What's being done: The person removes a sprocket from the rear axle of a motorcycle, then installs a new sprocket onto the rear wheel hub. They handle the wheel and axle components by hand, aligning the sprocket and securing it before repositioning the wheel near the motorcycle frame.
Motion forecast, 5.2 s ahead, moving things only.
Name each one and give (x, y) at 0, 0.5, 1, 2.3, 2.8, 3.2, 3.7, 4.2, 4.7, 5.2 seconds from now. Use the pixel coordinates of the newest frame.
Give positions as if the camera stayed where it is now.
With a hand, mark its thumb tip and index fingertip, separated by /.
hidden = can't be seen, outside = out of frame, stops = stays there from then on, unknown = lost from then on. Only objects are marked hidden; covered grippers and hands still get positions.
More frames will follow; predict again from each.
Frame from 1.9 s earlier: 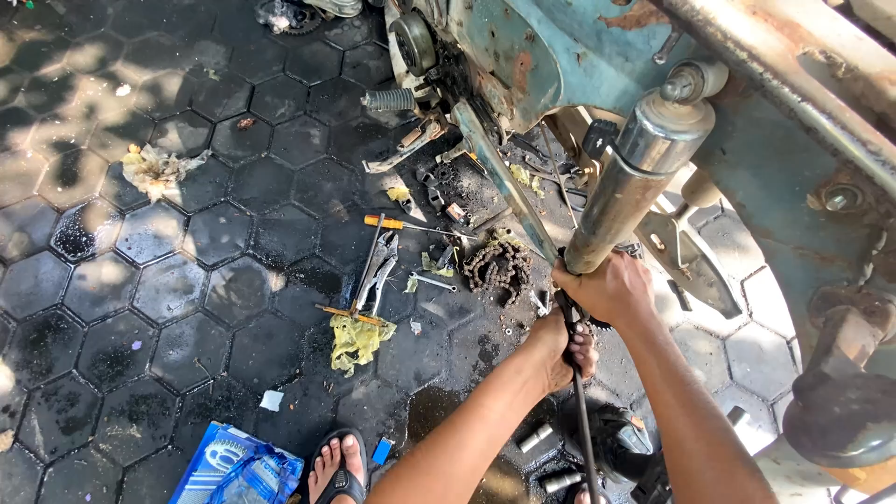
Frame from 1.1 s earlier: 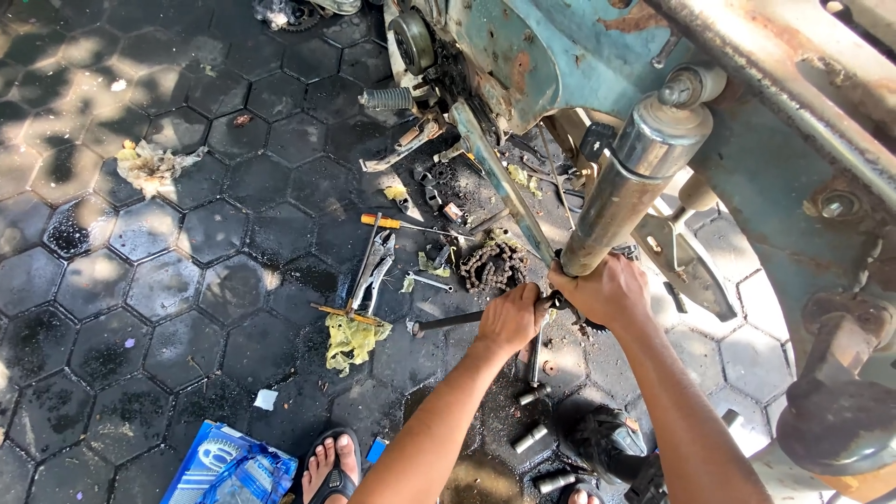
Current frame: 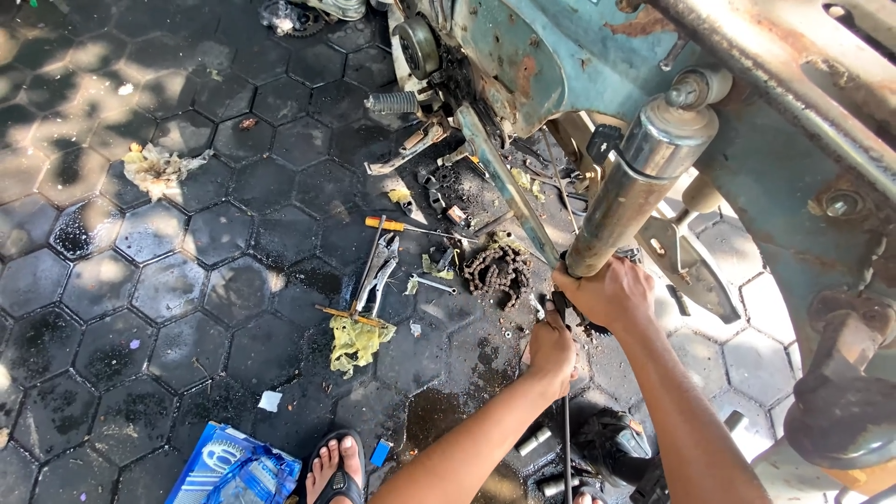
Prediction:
long dark ring wrench: (567, 413) (560, 417) (548, 322) (455, 389) (413, 361) stops
left hand: (548, 303)/(569, 338) (560, 302)/(573, 337) (553, 302)/(554, 319) (463, 297)/(478, 314) (517, 295)/(518, 291) (569, 309)/(566, 303) (569, 320)/(563, 299) (569, 311)/(561, 300) (562, 298)/(562, 294) (568, 313)/(563, 301)

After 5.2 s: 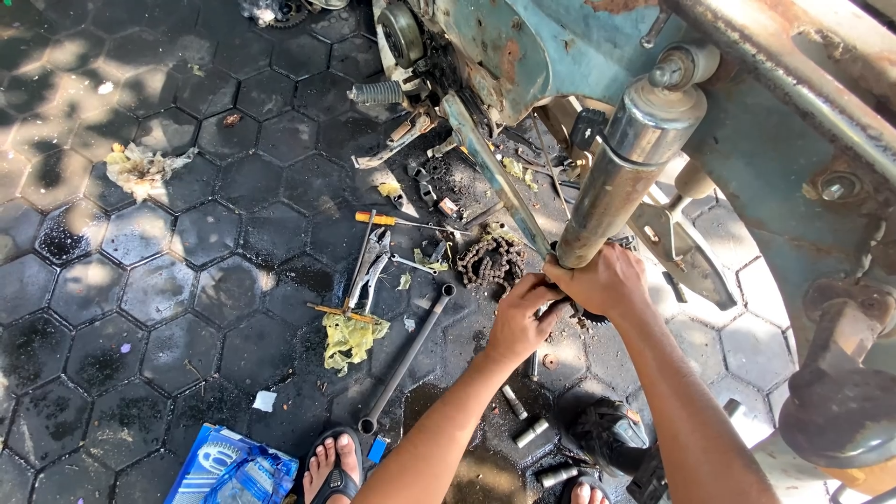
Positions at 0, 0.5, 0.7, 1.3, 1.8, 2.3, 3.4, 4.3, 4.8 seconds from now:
left hand: (563, 306)/(558, 295) (564, 296)/(557, 289) (566, 301)/(555, 287) (565, 303)/(560, 295) (566, 302)/(557, 291) (565, 305)/(556, 297) (556, 289)/(559, 297) (566, 305)/(549, 290) (570, 308)/(558, 291)

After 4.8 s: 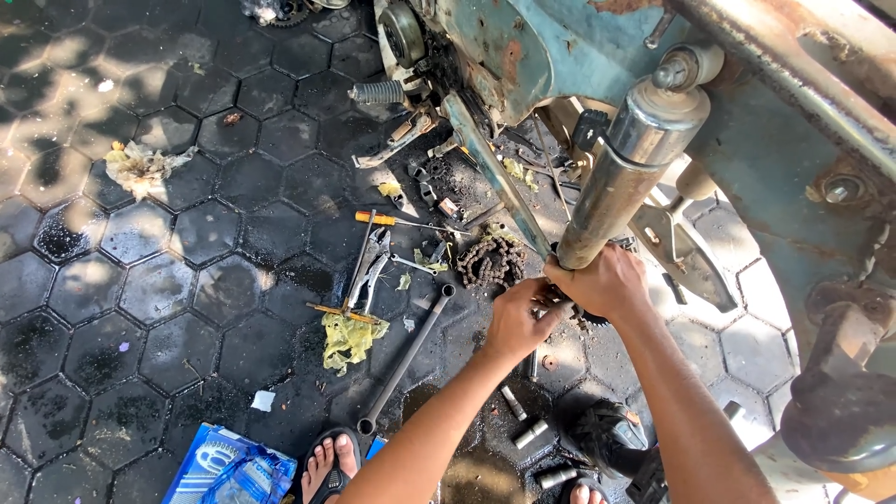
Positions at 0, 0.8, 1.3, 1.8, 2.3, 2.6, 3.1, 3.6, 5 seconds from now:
black toothed sprocket with hub: (591, 316) (591, 316) (591, 316) (591, 316) (591, 316) (591, 316) (591, 316) (591, 316) (600, 290)
small metal axle nut: (549, 300) (543, 295) (545, 300) (544, 298) (545, 301) (545, 300) (546, 299) (545, 298) (539, 283)
left hand: (571, 308)/(559, 291) (560, 296)/(552, 288) (560, 297)/(550, 286) (561, 301)/(555, 297) (562, 303)/(554, 289) (563, 302)/(556, 297) (564, 302)/(554, 298) (563, 298)/(557, 293) (547, 278)/(546, 276)
right hand: (548, 269)/(567, 259) (543, 271)/(568, 260) (541, 272)/(568, 259) (541, 273)/(568, 259) (541, 272)/(567, 261) (541, 274)/(567, 261) (540, 272)/(566, 258) (539, 271)/(568, 261) (617, 251)/(615, 252)

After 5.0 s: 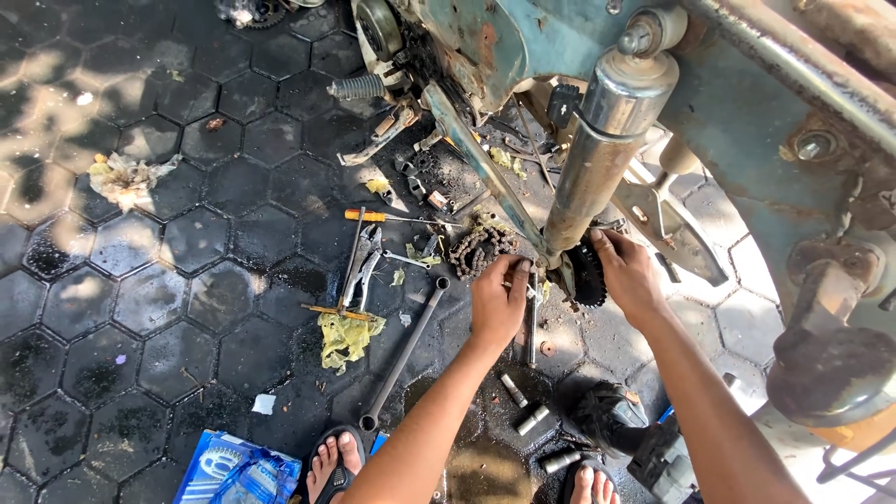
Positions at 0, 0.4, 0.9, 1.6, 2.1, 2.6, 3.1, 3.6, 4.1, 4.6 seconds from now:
black toothed sprocket with hub: (584, 273) (582, 270) (605, 269) (600, 287) (586, 281) (593, 287) (604, 286) (608, 285) (602, 281) (600, 275)
left hand: (528, 264)/(528, 263) (438, 332)/(439, 332) (384, 371)/(381, 356) (550, 310)/(553, 224) (555, 292)/(548, 208) (559, 294)/(553, 213) (564, 299)/(560, 224) (558, 300)/(561, 217) (560, 292)/(556, 213) (561, 297)/(528, 259)
right hand: (595, 233)/(596, 235) (592, 236)/(598, 233) (624, 244)/(608, 248) (605, 250)/(590, 249) (592, 239)/(574, 248) (598, 243)/(587, 253) (611, 247)/(597, 251) (615, 248)/(600, 245) (606, 237)/(591, 241) (610, 232)/(592, 245)

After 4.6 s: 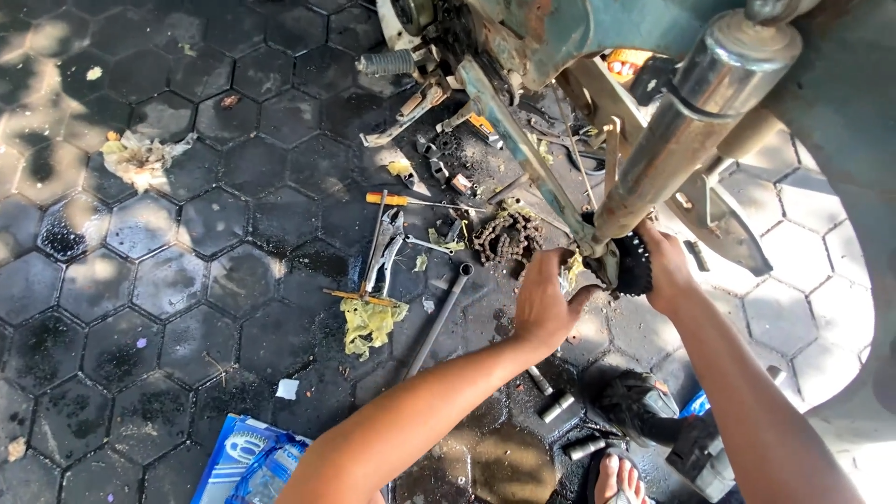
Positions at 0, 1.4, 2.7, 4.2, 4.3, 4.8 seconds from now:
left hand: (597, 288)/(562, 248) (578, 271)/(576, 265) (598, 278)/(572, 252) (587, 273)/(579, 259) (587, 272)/(579, 258) (590, 265)/(580, 263)
right hand: (645, 220)/(624, 234) (626, 217)/(610, 240) (634, 226)/(613, 218) (626, 220)/(605, 224) (625, 219)/(605, 227) (632, 231)/(615, 221)

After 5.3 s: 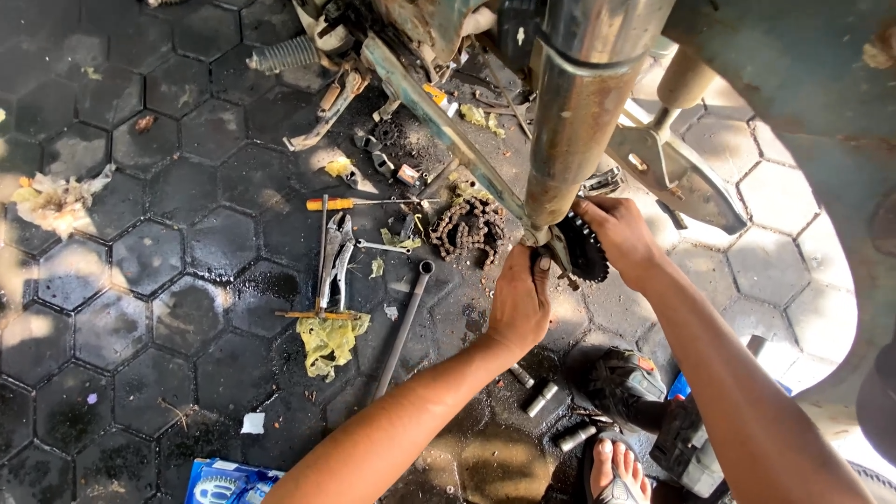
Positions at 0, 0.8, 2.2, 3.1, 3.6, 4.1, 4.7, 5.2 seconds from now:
left hand: (542, 259)/(541, 256) (540, 259)/(530, 258) (551, 263)/(540, 269) (539, 255)/(535, 248) (547, 257)/(531, 240) (549, 259)/(535, 242) (546, 258)/(539, 251) (546, 257)/(534, 240)
right hand: (575, 206)/(563, 208) (585, 207)/(570, 206) (583, 203)/(568, 203) (580, 201)/(563, 205) (578, 201)/(567, 208) (588, 192)/(570, 214) (588, 196)/(568, 216) (604, 207)/(575, 190)

